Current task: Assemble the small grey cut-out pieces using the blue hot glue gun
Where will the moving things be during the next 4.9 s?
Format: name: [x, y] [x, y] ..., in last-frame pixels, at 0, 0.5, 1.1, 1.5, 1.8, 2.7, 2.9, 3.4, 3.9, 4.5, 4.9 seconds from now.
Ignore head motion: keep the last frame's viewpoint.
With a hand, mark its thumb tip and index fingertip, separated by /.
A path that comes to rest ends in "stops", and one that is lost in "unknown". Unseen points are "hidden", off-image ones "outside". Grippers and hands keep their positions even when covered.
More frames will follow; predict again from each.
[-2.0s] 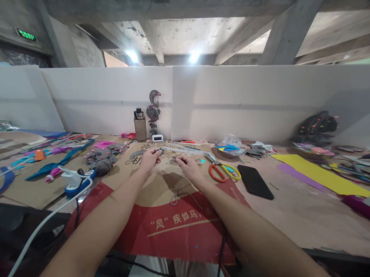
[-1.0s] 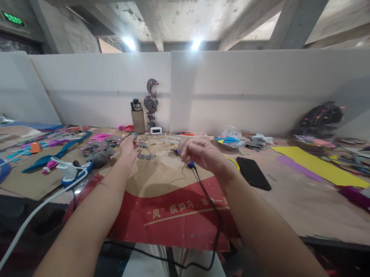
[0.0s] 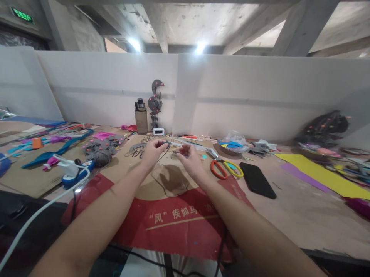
small teal and grey cut-out piece: [168, 144] [177, 152] [176, 155] [177, 159] [176, 156] [177, 152] stops
left hand: [169, 144]/[167, 145] [181, 153]/[178, 151] [173, 147]/[175, 151] [178, 154]/[178, 156] [176, 153]/[174, 153] [177, 152]/[175, 154] [177, 152]/[173, 153] [179, 152]/[173, 152] [178, 153]/[175, 149] [182, 152]/[178, 150] [185, 154]/[179, 156]
right hand: [177, 153]/[181, 147] [179, 151]/[180, 153] [180, 155]/[178, 157] [178, 157]/[176, 157] [180, 157]/[178, 155] [182, 154]/[180, 152] [183, 152]/[181, 154] [183, 150]/[183, 153] [182, 150]/[183, 157] stops

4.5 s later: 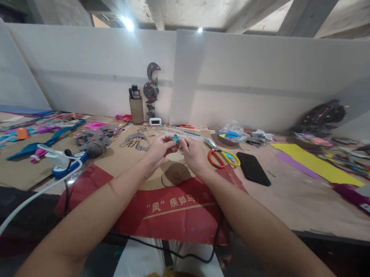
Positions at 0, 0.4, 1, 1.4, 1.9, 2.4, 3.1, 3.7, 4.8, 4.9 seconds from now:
small teal and grey cut-out piece: [176, 138] [176, 141] [176, 141] [171, 139] [174, 138] [174, 139] [174, 140] [173, 140] [167, 135] [166, 134]
grey yarn strand: [164, 182] [164, 183] [164, 183] [164, 183] [165, 183] [165, 183] [166, 183] [166, 183] [178, 167] [177, 169]
left hand: [179, 142]/[175, 140] [182, 144]/[176, 146] [181, 144]/[178, 147] [176, 142]/[174, 145] [178, 141]/[176, 143] [178, 142]/[175, 145] [178, 142]/[174, 145] [178, 143]/[174, 145] [172, 137]/[168, 139] [171, 136]/[168, 137]
right hand: [180, 138]/[180, 147] [181, 137]/[181, 147] [180, 138]/[181, 148] [179, 139]/[179, 145] [180, 139]/[179, 141] [179, 141]/[179, 143] [179, 141]/[180, 144] [178, 140]/[178, 143] [172, 144]/[168, 146] [170, 146]/[166, 148]

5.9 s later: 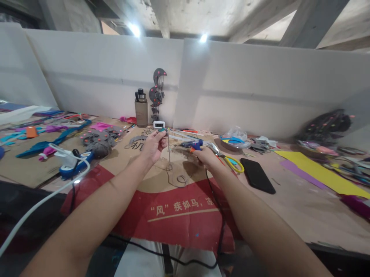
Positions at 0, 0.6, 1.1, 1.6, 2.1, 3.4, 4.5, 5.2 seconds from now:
blue hot glue gun: [193, 145] [187, 132] [186, 132] [185, 134] [185, 133] [191, 131] [189, 133] [187, 134]
grey yarn strand: [169, 171] [169, 161] stops
right hand: [192, 151]/[192, 152] [185, 145]/[184, 137] [185, 145]/[184, 138] [184, 145]/[183, 138] [185, 146]/[183, 138] [188, 143]/[188, 138] [186, 145]/[187, 140] [184, 146]/[183, 139]

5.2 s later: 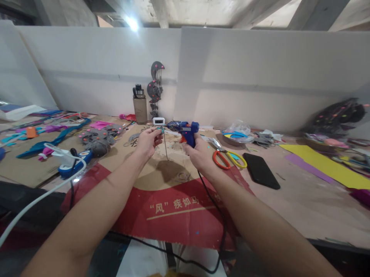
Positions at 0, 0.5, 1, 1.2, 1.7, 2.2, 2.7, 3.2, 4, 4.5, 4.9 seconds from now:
blue hot glue gun: [186, 130] [188, 137] [184, 149] stops
small teal and grey cut-out piece: [161, 129] [162, 129] [172, 134] [177, 138] [181, 138] [180, 137] [181, 137] [182, 137] [181, 138] [166, 133] [150, 127]
grey yarn strand: [167, 158] [166, 167] [165, 162] [167, 162] [174, 164] [180, 160] [182, 160] [185, 161] [185, 161] [180, 159] [188, 150]
left hand: [163, 130]/[160, 130] [165, 131]/[160, 130] [173, 136]/[170, 135] [175, 142]/[175, 138] [183, 140]/[179, 139] [180, 139]/[178, 139] [181, 140]/[179, 139] [181, 140]/[180, 140] [181, 138]/[179, 141] [165, 130]/[163, 134] [149, 125]/[147, 128]
right hand: [184, 143]/[182, 136] [186, 145]/[187, 144] [182, 139]/[186, 140] [173, 141]/[180, 141] [183, 138]/[184, 141] [182, 140]/[182, 141] [183, 139]/[181, 144] [183, 139]/[183, 147] [182, 140]/[182, 147] [181, 139]/[182, 145] [192, 130]/[192, 137]

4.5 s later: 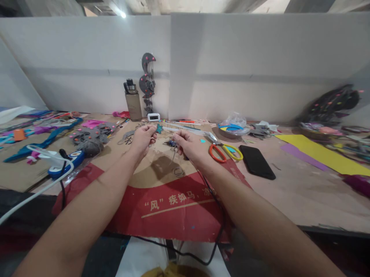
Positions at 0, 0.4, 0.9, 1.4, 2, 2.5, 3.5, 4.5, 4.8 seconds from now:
blue hot glue gun: [172, 144] [172, 144] [172, 144] [180, 145] [182, 124] [175, 127] stops
small teal and grey cut-out piece: [159, 129] [142, 123] [140, 121] [148, 123] [153, 128] [157, 129] stops
grey yarn strand: [174, 155] [182, 146] [178, 169] [168, 174] stops
left hand: [158, 126]/[155, 130] [141, 122]/[139, 125] [139, 121]/[135, 124] [147, 122]/[144, 125] [152, 127]/[149, 130] [156, 128]/[152, 131] stops
right hand: [173, 135]/[175, 141] [182, 124]/[183, 131] [184, 153]/[180, 163] [180, 151]/[186, 151] [181, 137]/[180, 127] [175, 138]/[174, 130] stops

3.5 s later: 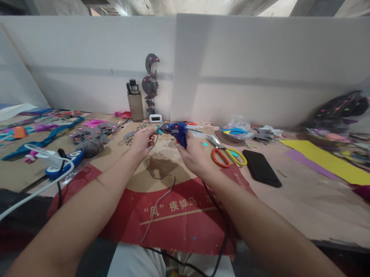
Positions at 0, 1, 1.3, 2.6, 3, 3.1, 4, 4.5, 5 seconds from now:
blue hot glue gun: [177, 131] [178, 130] [178, 130] [180, 130] [180, 130] [179, 130] [179, 130] [182, 129] [188, 136]

